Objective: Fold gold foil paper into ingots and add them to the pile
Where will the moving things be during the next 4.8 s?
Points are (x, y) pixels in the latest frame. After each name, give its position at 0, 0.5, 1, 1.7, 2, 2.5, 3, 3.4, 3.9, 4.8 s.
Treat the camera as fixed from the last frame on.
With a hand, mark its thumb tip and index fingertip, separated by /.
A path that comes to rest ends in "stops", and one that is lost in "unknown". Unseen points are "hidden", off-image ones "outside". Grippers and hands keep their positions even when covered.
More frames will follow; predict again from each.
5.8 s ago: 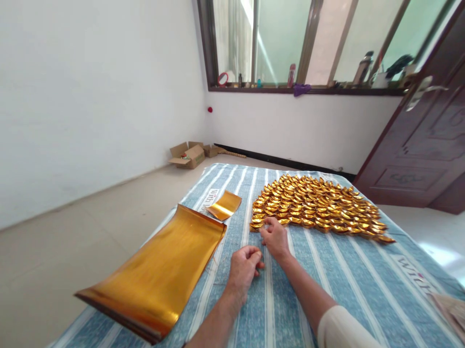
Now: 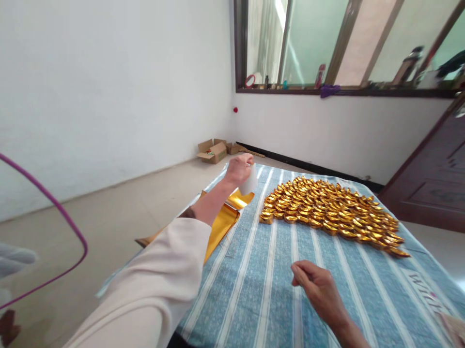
small gold foil sheet with white back: (248, 181) (284, 262) (294, 261) (293, 253) (295, 251) (295, 250) (298, 252) (292, 255) (292, 253) (290, 251)
left hand: (249, 169)/(255, 164) (275, 242)/(282, 232) (286, 289)/(293, 268) (292, 273)/(289, 274) (290, 269)/(291, 267) (292, 263)/(287, 265) (291, 264)/(290, 263) (303, 304)/(307, 293) (306, 309)/(306, 278) (304, 295)/(303, 268)
right hand: (292, 266)/(291, 276) (313, 246)/(303, 239) (311, 262)/(313, 244) (296, 271)/(298, 266) (294, 277)/(296, 270) (298, 270)/(298, 269) (307, 267)/(305, 269) (306, 266)/(303, 268) (309, 260)/(310, 250) (307, 263)/(300, 261)

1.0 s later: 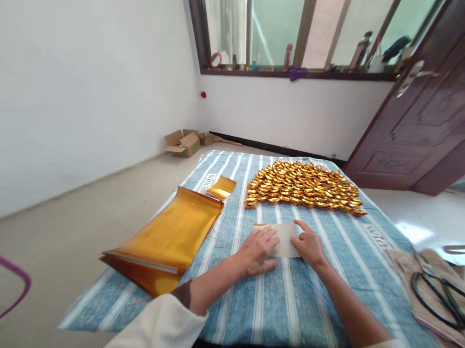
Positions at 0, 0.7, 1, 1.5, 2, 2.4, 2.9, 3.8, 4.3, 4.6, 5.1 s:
small gold foil sheet with white back: (280, 240) (279, 232) (280, 230) (280, 229) (283, 231) (278, 234) (278, 233) stops
left hand: (276, 265)/(280, 246) (279, 251)/(277, 252) (277, 247)/(278, 246) (279, 242)/(275, 244) (278, 242)/(277, 242) (292, 274)/(295, 263) (295, 277)/(292, 251) (292, 266)/(289, 243) (288, 264)/(288, 241) stops
right hand: (295, 237)/(295, 221) (283, 247)/(284, 243) (282, 253)/(282, 247) (285, 247)/(285, 245) (292, 242)/(290, 244) (291, 242)/(289, 243) (293, 236)/(294, 227) (292, 239)/(285, 238) stops

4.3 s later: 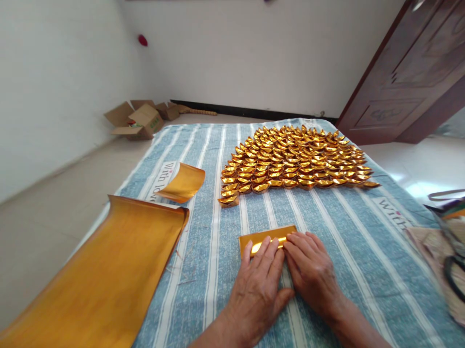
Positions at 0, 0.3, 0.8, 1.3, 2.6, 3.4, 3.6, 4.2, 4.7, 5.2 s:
small gold foil sheet with white back: (268, 240) (268, 239) (268, 238) (267, 239) (270, 243) (274, 243) (261, 246) stops
left hand: (291, 286)/(286, 251) (289, 284)/(285, 250) (289, 284)/(284, 249) (290, 287)/(283, 250) (294, 290)/(282, 249) (293, 290)/(283, 252) (292, 290)/(284, 248) (259, 282)/(258, 261) (243, 278)/(245, 264) (243, 279)/(246, 271)
right hand: (292, 252)/(281, 249) (292, 251)/(281, 248) (290, 249)/(281, 249) (291, 250)/(281, 248) (288, 244)/(285, 244) (300, 238)/(293, 235) (278, 241)/(274, 242) (280, 241)/(276, 242) (280, 241)/(277, 244) (281, 244)/(277, 248)

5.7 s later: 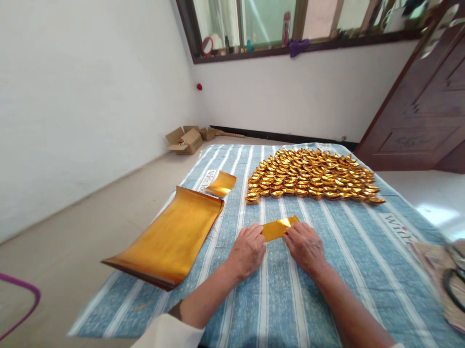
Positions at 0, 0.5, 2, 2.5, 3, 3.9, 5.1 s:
small gold foil sheet with white back: (278, 229) (281, 226) (285, 220) stops
left hand: (263, 247)/(264, 246) (267, 240)/(268, 242) (268, 230)/(269, 235) (284, 250)/(286, 239) (292, 259)/(286, 239) stops

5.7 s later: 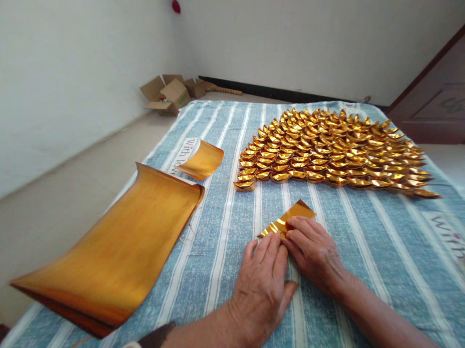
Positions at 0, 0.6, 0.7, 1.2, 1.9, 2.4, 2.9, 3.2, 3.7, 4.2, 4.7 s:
left hand: (296, 278)/(289, 250) (297, 278)/(290, 251) (297, 279)/(289, 251) (296, 279)/(290, 250) (281, 278)/(288, 244) (279, 276)/(284, 239) (278, 277)/(282, 238) (278, 277)/(283, 237) (275, 278)/(282, 238) (277, 281)/(280, 242) (272, 277)/(272, 240)
right hand: (288, 236)/(287, 244) (285, 239)/(280, 237) (285, 239)/(280, 237) (285, 242)/(280, 238) (284, 236)/(283, 243) (282, 234)/(278, 237) (283, 233)/(277, 237) (283, 234)/(278, 238) (283, 234)/(276, 236) (286, 234)/(278, 238) (286, 233)/(280, 240)

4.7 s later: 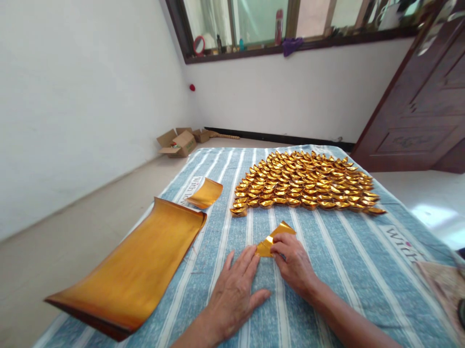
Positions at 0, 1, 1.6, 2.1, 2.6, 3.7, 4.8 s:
small gold foil sheet with white back: (275, 238) (272, 239) (274, 240) (272, 245) (266, 250) (270, 268) (268, 259)
left hand: (265, 292)/(264, 257) (258, 285)/(255, 257) (262, 289)/(261, 259) (268, 284)/(268, 253) (261, 260)/(263, 251) (272, 297)/(271, 286) (256, 267)/(260, 275)
right hand: (275, 250)/(270, 256) (276, 249)/(271, 254) (276, 250)/(271, 256) (272, 258)/(270, 267) (266, 278)/(270, 285) (277, 267)/(275, 264) (274, 269)/(276, 273)

